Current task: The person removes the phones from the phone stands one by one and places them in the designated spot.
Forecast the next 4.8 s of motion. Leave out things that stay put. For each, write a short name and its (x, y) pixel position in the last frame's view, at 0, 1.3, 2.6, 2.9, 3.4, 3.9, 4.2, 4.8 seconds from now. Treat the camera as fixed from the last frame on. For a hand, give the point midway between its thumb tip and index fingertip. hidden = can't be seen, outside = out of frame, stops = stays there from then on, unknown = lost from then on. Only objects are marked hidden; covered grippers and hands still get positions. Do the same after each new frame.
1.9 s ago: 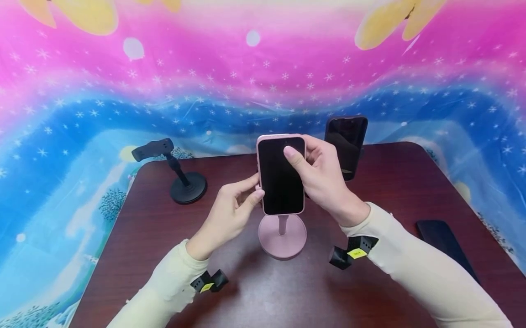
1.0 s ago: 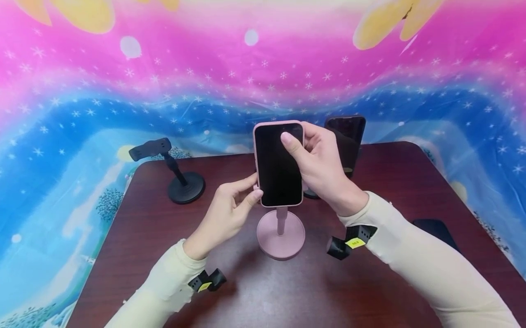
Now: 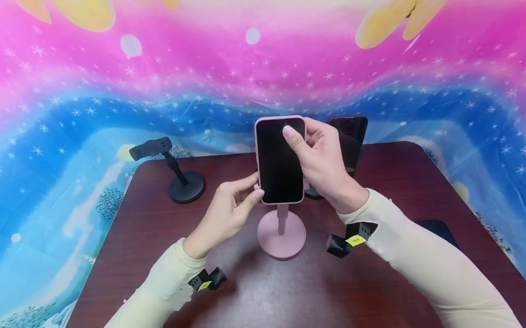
phone in pink case: (281, 159) hidden (317, 135) (319, 141) (323, 152) (332, 165) (339, 173) (348, 185)
left hand: (267, 182) (268, 185) (274, 189) stops

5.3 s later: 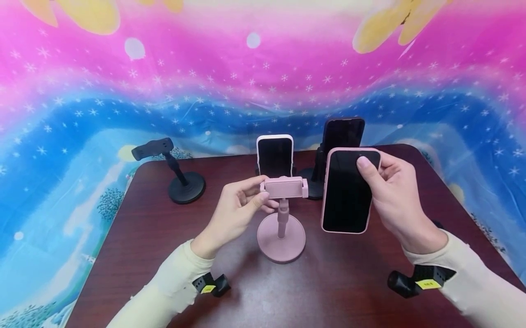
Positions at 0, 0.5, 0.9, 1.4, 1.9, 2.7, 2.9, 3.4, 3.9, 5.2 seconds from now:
phone in pink case: (350, 190) (355, 197) (355, 204) (358, 216) (364, 220) (374, 222) (377, 223) (383, 227) (388, 230) (393, 235)
pink phone stand: (284, 217) (277, 213) (270, 212) (261, 209) (248, 204) (234, 187) (229, 182) (224, 174) (224, 170) (219, 162)
left hand: (275, 188) (270, 184) (260, 182) (247, 179) (231, 172) (213, 153) (208, 147) (205, 140) (206, 136) (204, 129)
right hand: (357, 158) (362, 166) (362, 176) (365, 188) (370, 195) (379, 198) (381, 199) (388, 204) (393, 208) (398, 211)

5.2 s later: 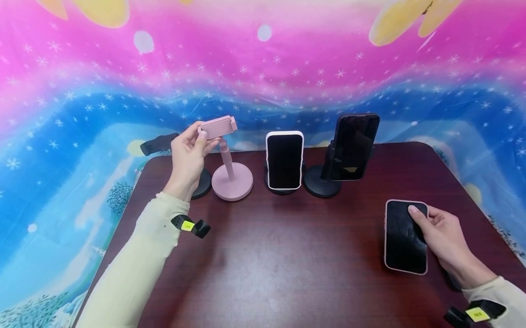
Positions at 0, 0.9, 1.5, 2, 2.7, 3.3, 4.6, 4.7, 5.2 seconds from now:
phone in pink case: (406, 237) (412, 244) (419, 250) (425, 252) (428, 255) (431, 258) stops
left hand: (212, 125) (211, 125) (208, 123) (207, 123) (202, 122) stops
right hand: (412, 213) (414, 220) (417, 225) (420, 227) (423, 231) (432, 237) (426, 235) (426, 236) (431, 232)

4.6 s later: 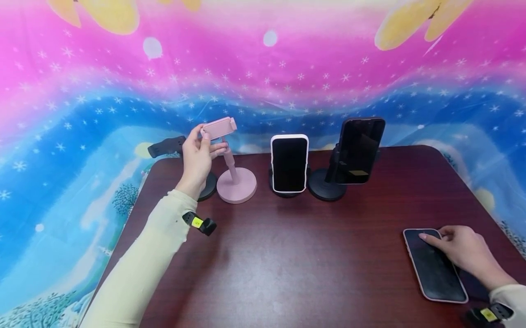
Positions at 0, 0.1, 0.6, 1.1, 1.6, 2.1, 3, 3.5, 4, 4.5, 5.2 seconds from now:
left hand: (209, 125) (209, 125) (209, 126) (209, 126) (210, 128) (212, 129) (217, 151) (223, 165) (233, 173) (246, 179) (257, 180)
right hand: (433, 240) (433, 240) (438, 236) (438, 237) (437, 235) (436, 236) (425, 228) (402, 225) (380, 220) (349, 219) (317, 201)

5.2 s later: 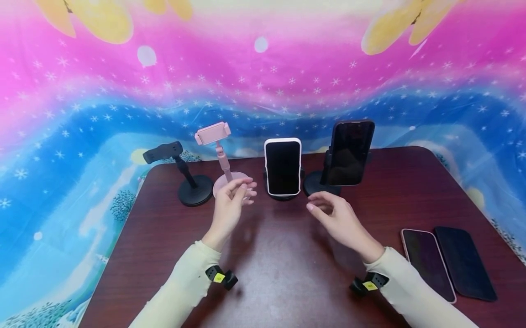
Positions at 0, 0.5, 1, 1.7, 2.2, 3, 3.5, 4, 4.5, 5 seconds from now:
phone in white case: (283, 167) (283, 167) (283, 167) (283, 166) (281, 167) (279, 169) (280, 174) (284, 186) (288, 199) (290, 212)
short black phone stand: (283, 198) (283, 198) (283, 198) (283, 197) (282, 198) (282, 201) (282, 207) (283, 221) (286, 234) (289, 244)
left hand: (252, 183) (258, 175) (264, 170) (271, 167) (272, 168) (269, 170) (269, 176) (272, 190) (275, 203) (279, 216)
right hand: (310, 203) (300, 181) (296, 170) (293, 168) (292, 170) (291, 173) (292, 180) (296, 193) (301, 207) (303, 220)

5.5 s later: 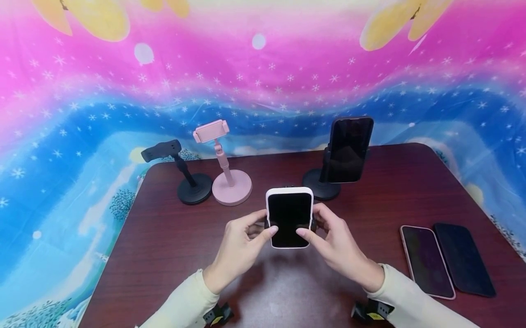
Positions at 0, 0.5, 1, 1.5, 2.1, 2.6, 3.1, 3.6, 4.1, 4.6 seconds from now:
right hand: (302, 223) (301, 223) (306, 213) (302, 203) (296, 198) (292, 198) (290, 200) (292, 199) (292, 197) (293, 195)

